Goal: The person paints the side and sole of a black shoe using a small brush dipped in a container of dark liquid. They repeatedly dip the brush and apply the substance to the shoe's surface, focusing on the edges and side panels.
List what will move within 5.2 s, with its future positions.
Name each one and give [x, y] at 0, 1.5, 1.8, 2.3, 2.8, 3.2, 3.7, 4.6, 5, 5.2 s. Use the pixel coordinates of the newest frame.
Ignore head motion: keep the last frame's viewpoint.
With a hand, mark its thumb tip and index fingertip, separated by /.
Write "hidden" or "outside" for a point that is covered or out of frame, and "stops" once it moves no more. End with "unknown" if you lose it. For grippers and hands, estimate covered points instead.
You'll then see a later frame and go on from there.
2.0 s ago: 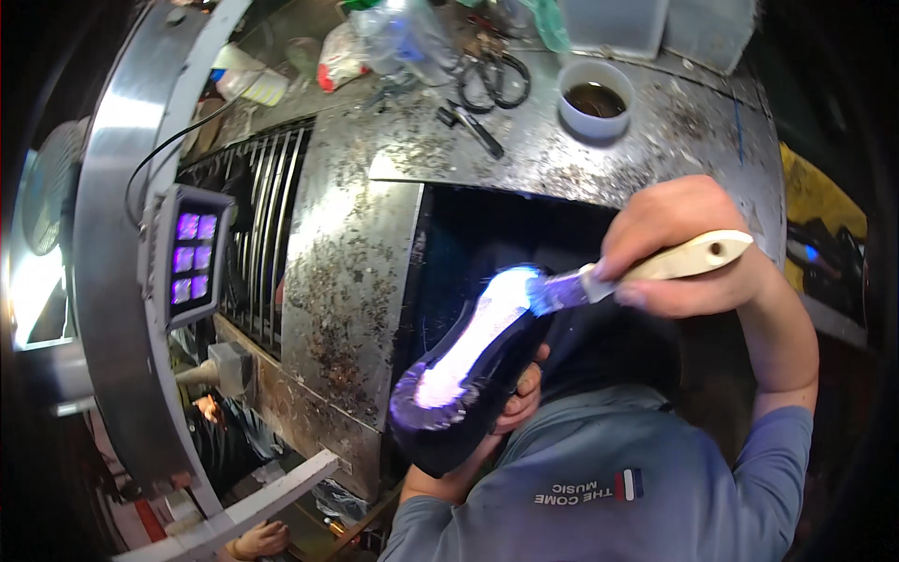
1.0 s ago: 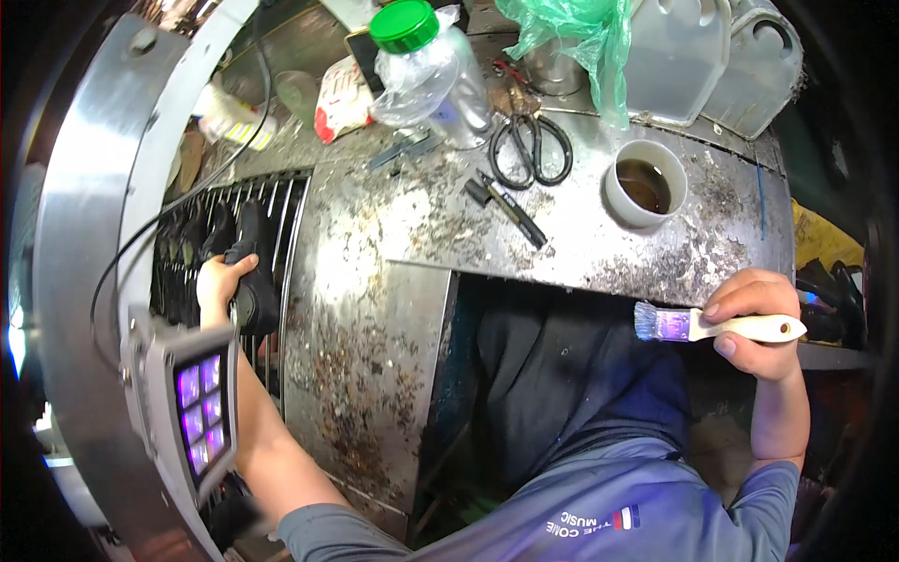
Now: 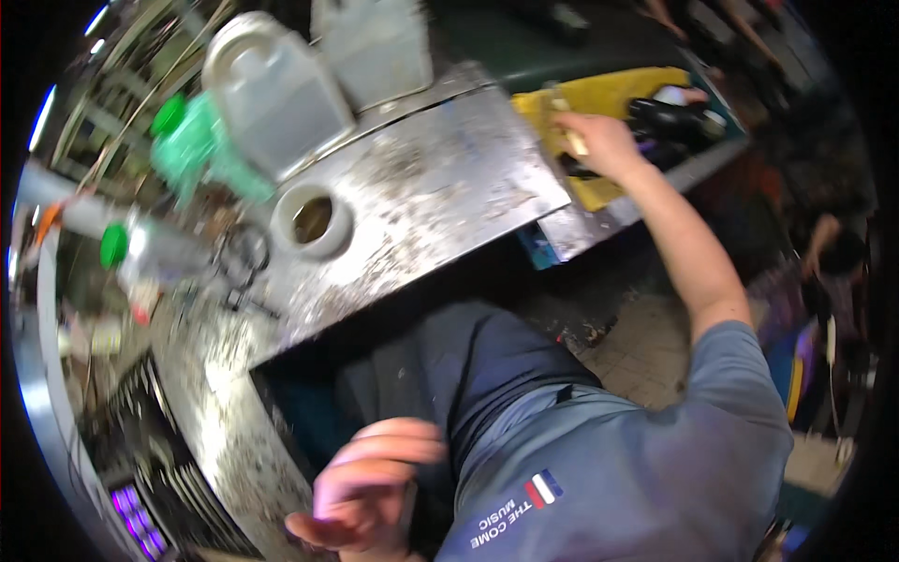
small wooden-handled brush: [569, 126] [453, 281] [334, 307] [312, 196] [309, 206] [322, 194] [399, 405] [398, 426] [425, 436] [434, 446]
black leather shoe: [597, 157] [501, 349] [424, 433] [413, 472] [374, 479] [388, 507] [373, 506] [379, 512] [371, 506] [370, 505]
left hand: [273, 529]/[388, 492] [473, 489]/[408, 362] [463, 507]/[426, 426] [450, 518]/[404, 466] [436, 504]/[380, 466] [366, 495]/[327, 496] [363, 527]/[364, 523] [361, 524]/[359, 519] [346, 512]/[340, 506] [339, 506]/[330, 501]
right hand: [560, 147]/[550, 120] [512, 421]/[456, 240] [371, 392]/[324, 313] [309, 212]/[309, 197] [297, 217]/[299, 203] [312, 222]/[305, 200] [395, 431]/[371, 414] [392, 462]/[379, 457] [420, 471]/[407, 468] [426, 474]/[413, 473]

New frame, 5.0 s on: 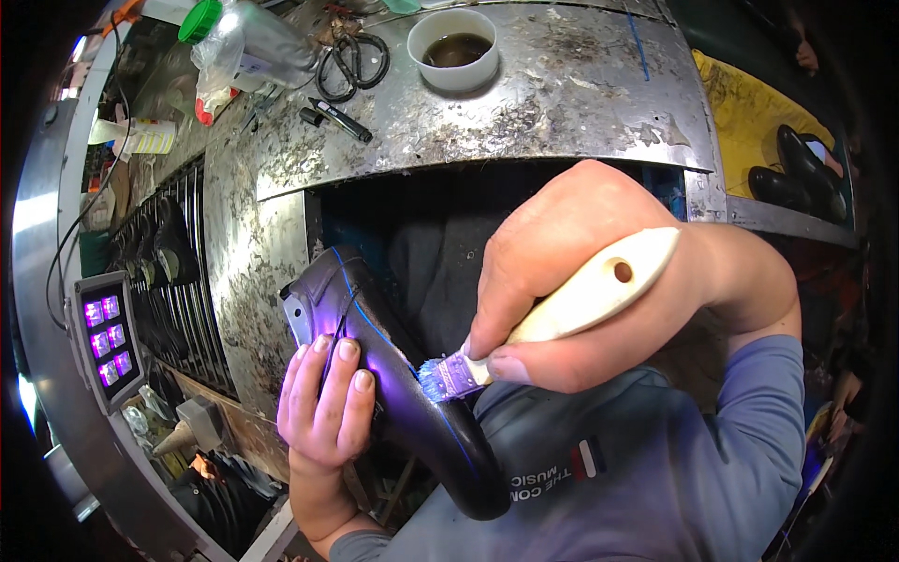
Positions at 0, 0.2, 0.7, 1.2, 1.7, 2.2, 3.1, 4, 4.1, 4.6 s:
small wooden-handled brush: [541, 320] [549, 338] [570, 379] [579, 392] [531, 392] [476, 336] [475, 340] outside [480, 33] [464, 78]
black leather shoe: [393, 382] [392, 380] [388, 368] [384, 360] [383, 348] [399, 351] [405, 358] [408, 350] stops
left hand: [361, 379]/[361, 370] [355, 369]/[351, 360] [354, 357]/[324, 323] [375, 352]/[322, 314] [429, 390]/[377, 335] [442, 423]/[410, 357] [387, 389]/[427, 334] [372, 369]/[390, 323] stops
right hand: [511, 364]/[498, 354] [516, 371]/[505, 363] [523, 400]/[518, 393] [531, 399]/[506, 393] [486, 381]/[458, 377] [426, 337]/[399, 323] [454, 352]/[440, 340] [449, 17]/[449, 3] [463, 36]/[460, 22] [449, 111]/[428, 81]

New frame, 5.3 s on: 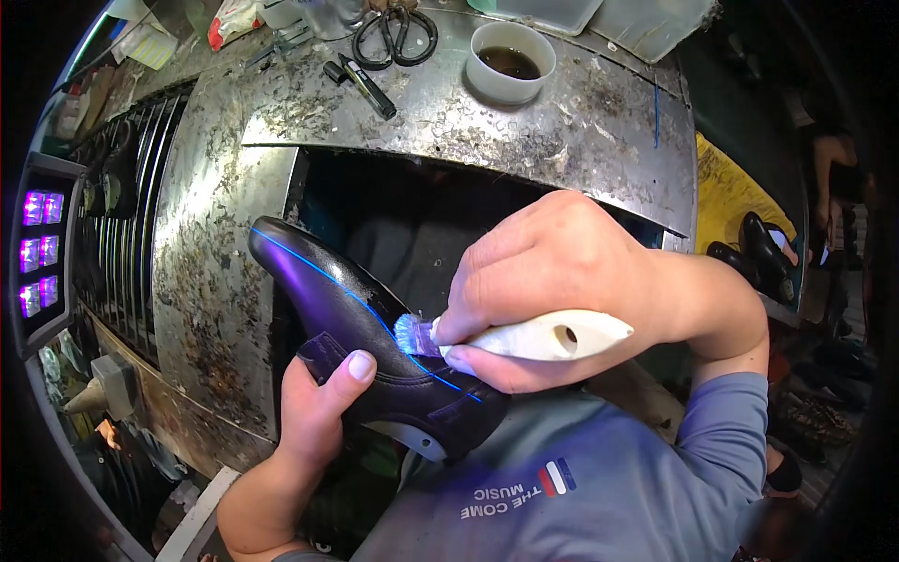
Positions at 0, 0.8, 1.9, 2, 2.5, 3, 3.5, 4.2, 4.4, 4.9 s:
small wooden-handled brush: [506, 339] [568, 391] [653, 311] [652, 227] [525, 50] [554, 67] [537, 384] [531, 364] [530, 363] [532, 322]
black leather shoe: [379, 344] [392, 346] [395, 356] [403, 342] [414, 338] [406, 337] [389, 411] [387, 405] [383, 407] [406, 383]
left hand: [363, 356]/[377, 321] [317, 336]/[346, 307] [341, 322]/[393, 300] [348, 320]/[399, 299] [410, 329]/[463, 313] [412, 330]/[463, 312] [426, 340]/[458, 329] [435, 356]/[447, 367] [429, 364]/[435, 381] [427, 357]/[427, 375]
right hand: [468, 349]/[454, 336] [530, 387]/[545, 363] [583, 301]/[609, 272] [585, 227]/[599, 187] [518, 53]/[516, 42] [512, 90]/[504, 65] [494, 384]/[509, 342] [490, 395]/[496, 359] [482, 411]/[482, 377] [488, 355]/[477, 341]

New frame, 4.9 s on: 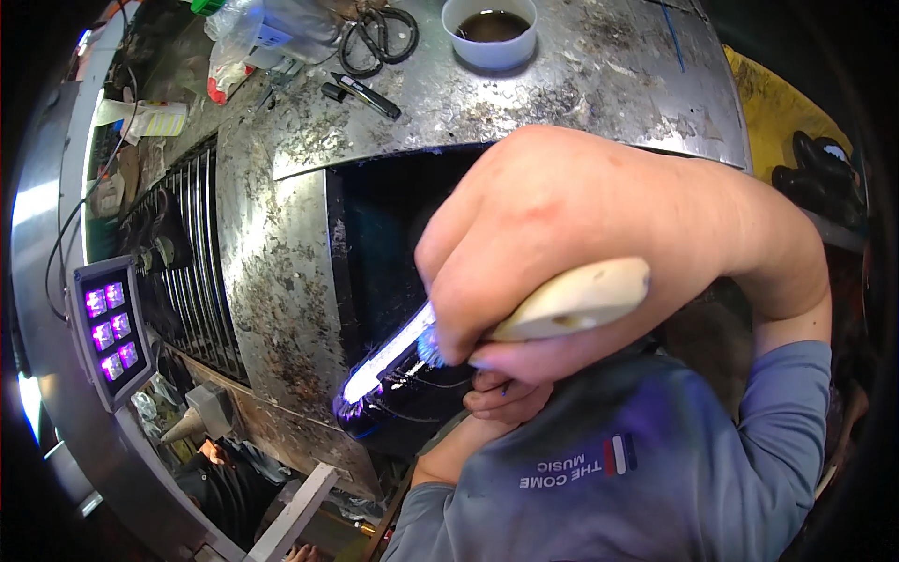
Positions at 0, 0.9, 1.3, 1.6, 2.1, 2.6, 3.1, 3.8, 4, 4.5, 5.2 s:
small wooden-handled brush: [534, 316] [587, 145] [582, 124] [574, 131] [798, 141] [786, 164] hidden [670, 86] outside [494, 4] outside
black leather shoe: [414, 386] [197, 277] [191, 226] [183, 207] [170, 227] stops
black leather shoe: hidden hidden hidden hidden [839, 178] [839, 178] hidden [567, 356] [463, 339] [444, 371] [425, 389]
left hand: [476, 344]/[473, 364] [195, 275]/[179, 279] [190, 224]/[171, 233] [180, 222]/[160, 227] [276, 274]/[250, 263] [356, 285]/[335, 262] [389, 294]/[369, 273] [515, 294]/[582, 293] [453, 319]/[480, 277] [435, 410]/[455, 330] [427, 385]/[384, 342]
right hand: [489, 355]/[474, 343] [593, 174]/[568, 140] [581, 149]/[565, 121] [570, 157]/[555, 128] [783, 138]/[781, 127] [791, 204]/[784, 166] unknown

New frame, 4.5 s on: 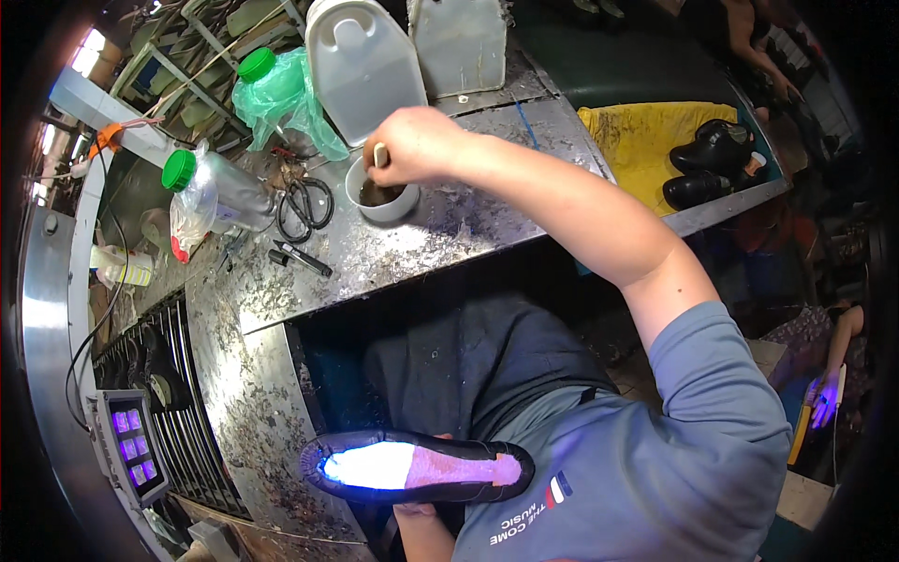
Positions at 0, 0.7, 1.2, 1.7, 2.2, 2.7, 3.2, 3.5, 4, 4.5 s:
small wooden-handled brush: [378, 166] [397, 164] [427, 332] [401, 372] [427, 373] [464, 394] [490, 412] [491, 418] [477, 426] [428, 405]
black leather shoe: [417, 468] [399, 477] [398, 469] [398, 471] [396, 471] [391, 464] [390, 453] [386, 453] [388, 447] [394, 439]
left hand: [418, 499]/[417, 434] [400, 475]/[356, 446] [374, 483]/[371, 471] [383, 489]/[382, 479] [374, 482]/[373, 473] [357, 463]/[348, 455] [369, 457]/[327, 433] [378, 452]/[323, 427] [411, 466]/[355, 431] [446, 485]/[394, 443]
right hand: [377, 173]/[376, 165] [388, 179]/[385, 163] [419, 359]/[399, 342] [386, 402]/[377, 389] [416, 412]/[405, 407] [446, 424]/[434, 423] [461, 434]/[451, 432] [458, 434]/[443, 432] [435, 426]/[422, 426] [392, 418]/[371, 409]

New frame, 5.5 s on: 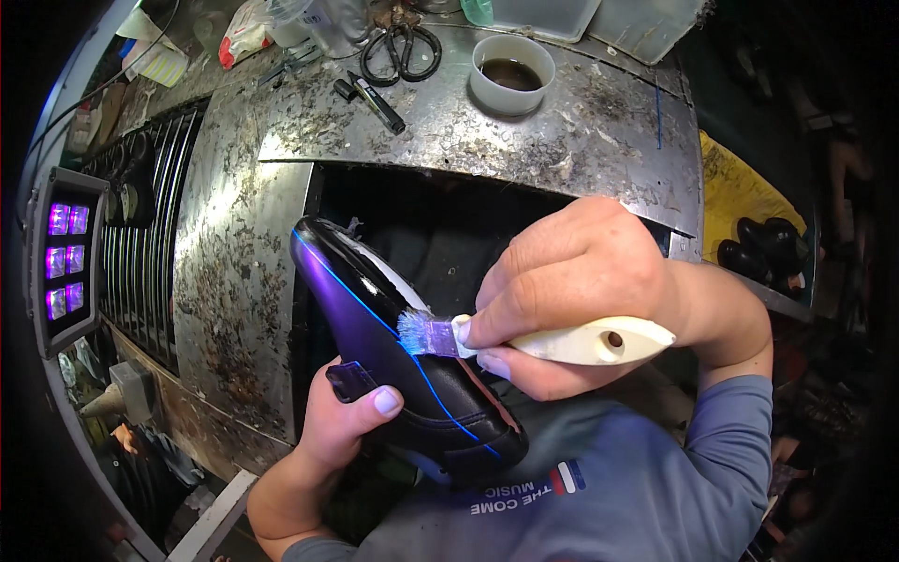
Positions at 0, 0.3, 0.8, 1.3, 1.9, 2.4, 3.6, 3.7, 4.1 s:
small wooden-handled brush: [531, 340] [539, 334] [528, 61] [570, 59] [514, 339] [532, 387] [632, 449] [637, 454] [642, 226]
black leather shoe: [407, 351] [398, 350] [394, 356] [391, 346] [385, 342] [371, 348] [369, 339] [370, 339] [401, 353]
left hand: [390, 395]/[409, 347] [380, 378]/[408, 320] [351, 373]/[370, 329] [357, 368]/[370, 321] [369, 362]/[381, 318] [357, 360]/[366, 320] [315, 327]/[363, 289] [321, 326]/[372, 289] [391, 332]/[428, 320]
right hand: [496, 346]/[484, 336] [505, 333]/[494, 315] [523, 64]/[525, 51] [537, 74]/[528, 51] [470, 345]/[458, 330] [499, 382]/[492, 370] [577, 398]/[600, 360] [572, 401]/[593, 365] [572, 218]/[564, 181]

